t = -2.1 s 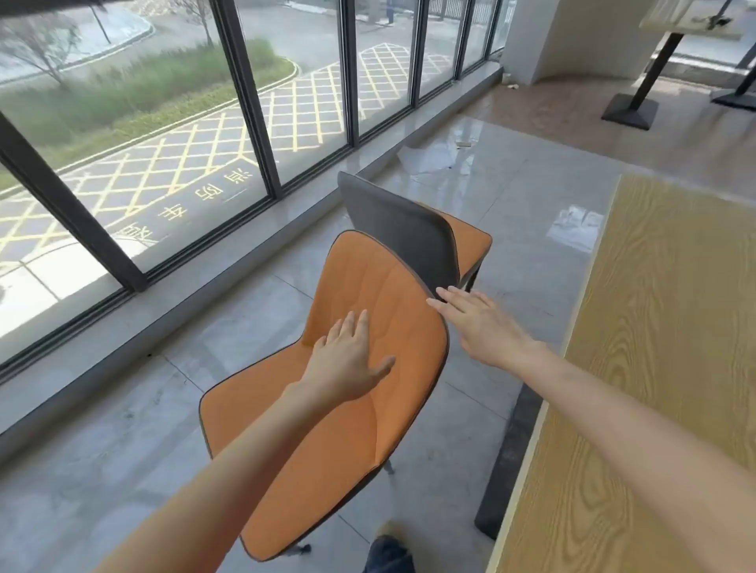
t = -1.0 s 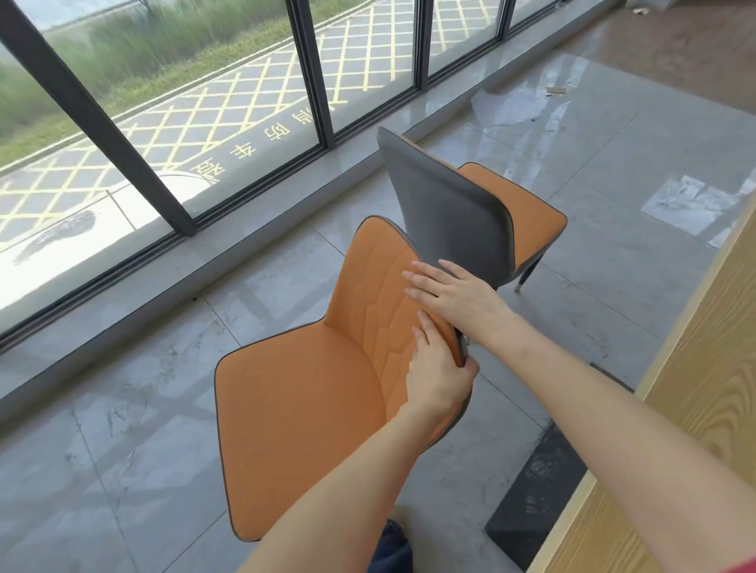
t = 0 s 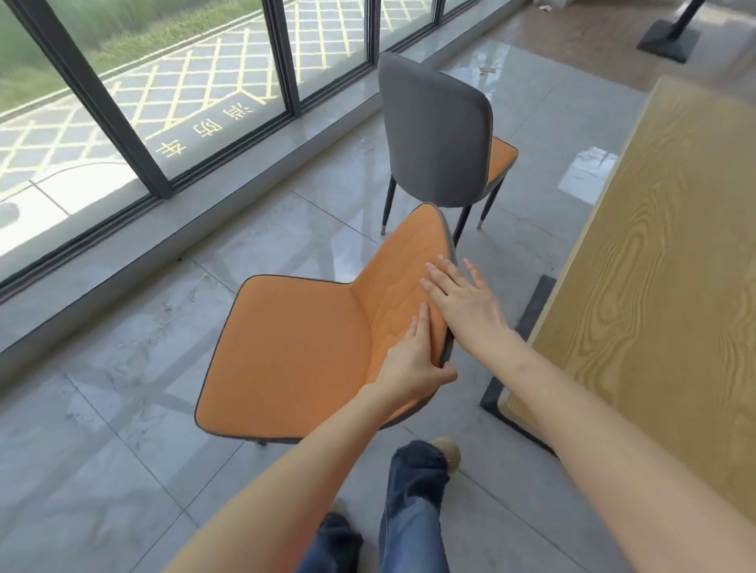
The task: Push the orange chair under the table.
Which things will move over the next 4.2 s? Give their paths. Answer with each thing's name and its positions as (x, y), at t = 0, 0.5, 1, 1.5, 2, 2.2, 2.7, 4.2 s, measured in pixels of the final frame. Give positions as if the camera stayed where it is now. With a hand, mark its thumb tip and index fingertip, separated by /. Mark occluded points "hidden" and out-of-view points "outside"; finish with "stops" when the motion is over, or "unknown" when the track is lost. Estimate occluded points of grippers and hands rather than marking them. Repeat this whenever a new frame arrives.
orange chair with gray back: (343, 343) (353, 449) (357, 550) outside outside outside (297, 463) (307, 162)
left hand: (450, 370)/(423, 300) (428, 538)/(416, 439) outside/(402, 549) outside outside outside (260, 539)/(267, 478) (278, 179)/(290, 165)
right hand: (441, 306)/(419, 267) (450, 500)/(442, 440) outside/(444, 539) outside outside outside (347, 548)/(346, 502) (311, 206)/(325, 186)

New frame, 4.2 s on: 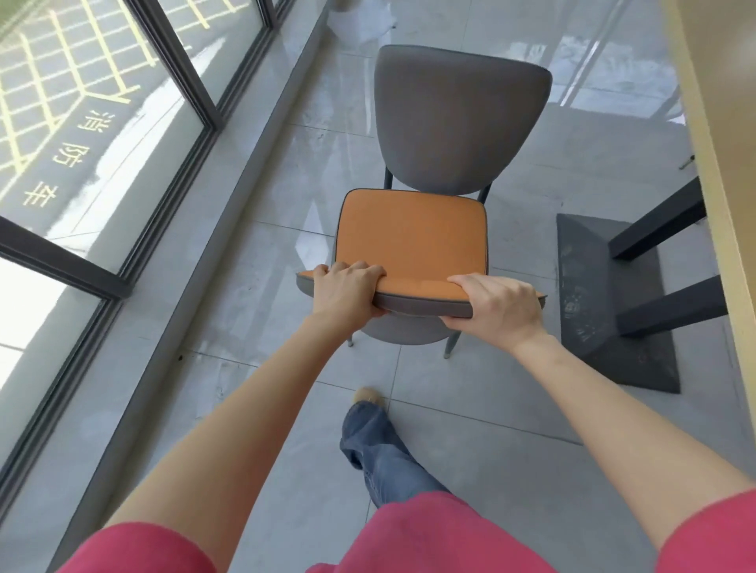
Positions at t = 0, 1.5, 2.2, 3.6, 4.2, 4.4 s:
orange chair with gray back: (411, 260) (298, 280) (248, 319) (450, 211) (571, 178) (590, 168)
left hand: (384, 298)/(381, 267) (246, 295)/(284, 286) (203, 298)/(244, 286) (401, 189)/(429, 191) (522, 154)/(546, 159) (536, 152)/(560, 159)
right hand: (445, 317)/(454, 286) (259, 365)/(289, 350) (200, 352)/(244, 347) (398, 234)/(422, 239) (515, 203)/(541, 207) (529, 201)/(557, 203)

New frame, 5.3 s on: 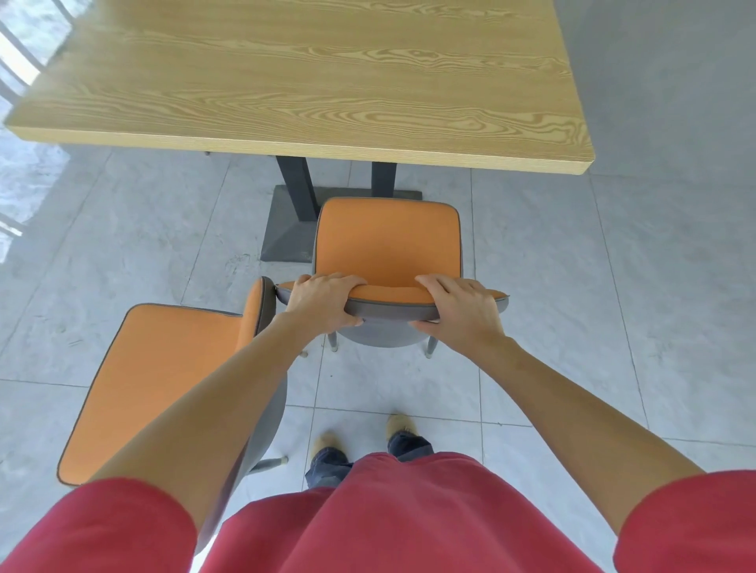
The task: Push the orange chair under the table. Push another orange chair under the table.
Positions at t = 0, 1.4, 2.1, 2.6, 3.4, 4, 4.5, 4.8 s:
orange chair with gray back: (387, 266) (369, 275) stops
orange chair with gray back: (183, 384) (195, 391) (150, 406) (74, 410) (26, 407) (20, 429) (25, 495) (43, 511)
left hand: (363, 316)/(366, 275) (247, 413)/(213, 403) (132, 507)/(113, 484) outside outside outside outside outside
right hand: (414, 325)/(426, 283) (301, 361)/(250, 340) (184, 417)/(154, 400) (16, 496)/outside outside outside outside outside

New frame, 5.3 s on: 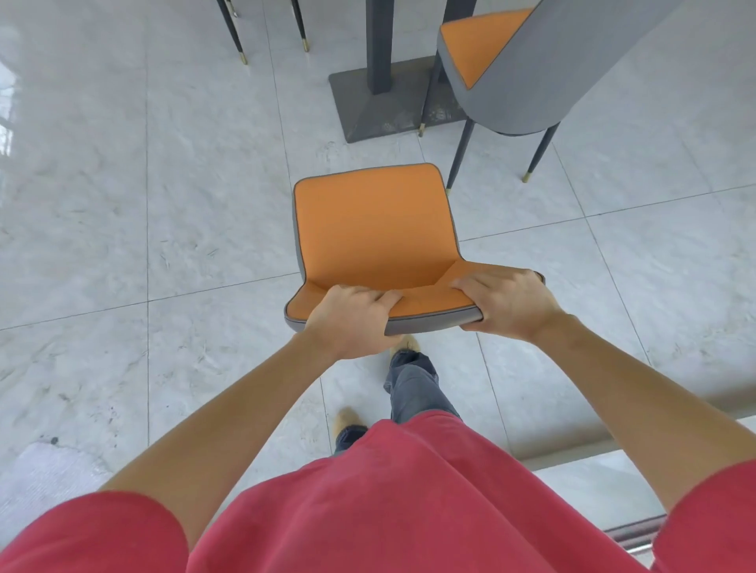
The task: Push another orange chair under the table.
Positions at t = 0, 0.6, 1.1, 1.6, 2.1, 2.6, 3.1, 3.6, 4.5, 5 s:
orange chair with gray back: (526, 65) (526, 65) (526, 65) (526, 65) (526, 65) (526, 65) (526, 65) (526, 65) (535, 49) (535, 50)
orange chair with gray back: (380, 250) (387, 197) (389, 167) (386, 137) (388, 109) (383, 103) (385, 101) (385, 102) (375, 108) (376, 109)
left hand: (396, 335)/(386, 308) (419, 201)/(420, 179) (430, 141)/(431, 121) (424, 80)/(426, 71) (435, 43)/(431, 45) (418, 22)/(420, 17) (426, 25)/(422, 24) (428, 33)/(424, 23) (501, 11)/(493, 13) (501, 14)/(494, 15)
right hand: (466, 316)/(460, 290) (479, 215)/(472, 187) (489, 158)/(484, 130) (471, 112)/(466, 81) (483, 71)/(474, 35) (464, 47)/(459, 17) (458, 26)/(452, 8) (463, 24)/(450, 3) outside outside

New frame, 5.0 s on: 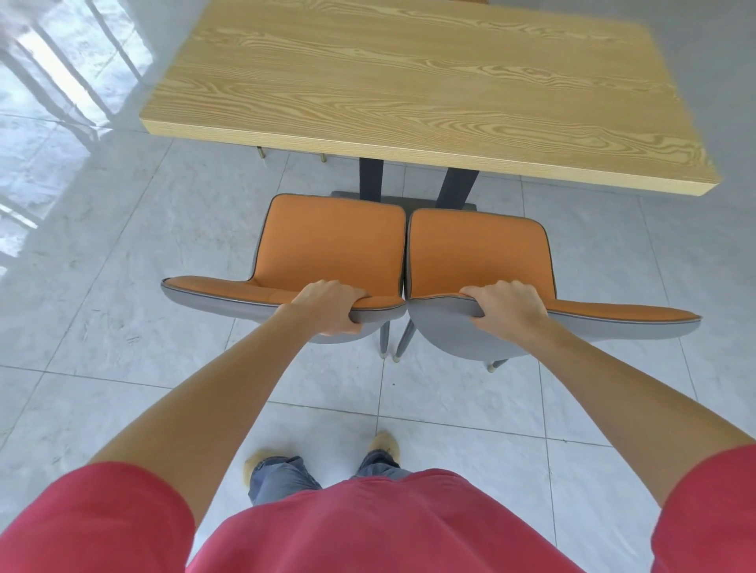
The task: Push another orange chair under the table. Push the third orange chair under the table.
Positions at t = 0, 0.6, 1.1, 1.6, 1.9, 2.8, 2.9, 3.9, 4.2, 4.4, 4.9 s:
orange chair with gray back: (490, 281) (505, 260) stops
left hand: (361, 316)/(367, 303) (225, 268)/(231, 258) (29, 300)/(11, 264) outside outside outside outside outside outside outside outside
right hand: (473, 303)/(456, 277) (309, 270)/(296, 224) (109, 276)/(94, 230) (56, 227)/(56, 193) (54, 190)/(58, 160) outside/(17, 39) outside/(20, 31) outside outside outside outside

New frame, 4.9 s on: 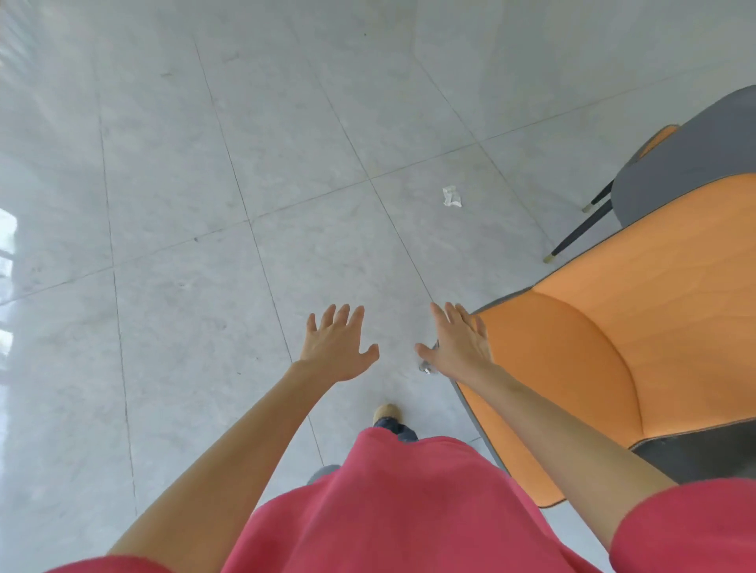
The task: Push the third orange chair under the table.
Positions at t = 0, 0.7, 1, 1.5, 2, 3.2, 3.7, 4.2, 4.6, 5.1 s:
orange chair with gray back: (614, 343) (614, 343) (614, 343) (614, 343) (614, 343) (625, 340) (625, 330) (621, 278) (596, 229) (584, 193)
left hand: (376, 340)/(358, 298) (418, 168)/(422, 144) (445, 138)/(460, 120) (554, 135)/(585, 126) (673, 149)/(727, 153) outside outside (737, 150)/(754, 177) (630, 102)/(655, 123) (574, 69)/(592, 91)
right hand: (417, 337)/(435, 296) (439, 197)/(468, 180) (466, 162)/(504, 154) (566, 170)/(613, 184) (687, 178)/(719, 225) outside outside (703, 130)/(727, 169) (618, 86)/(649, 109) (558, 71)/(592, 82)

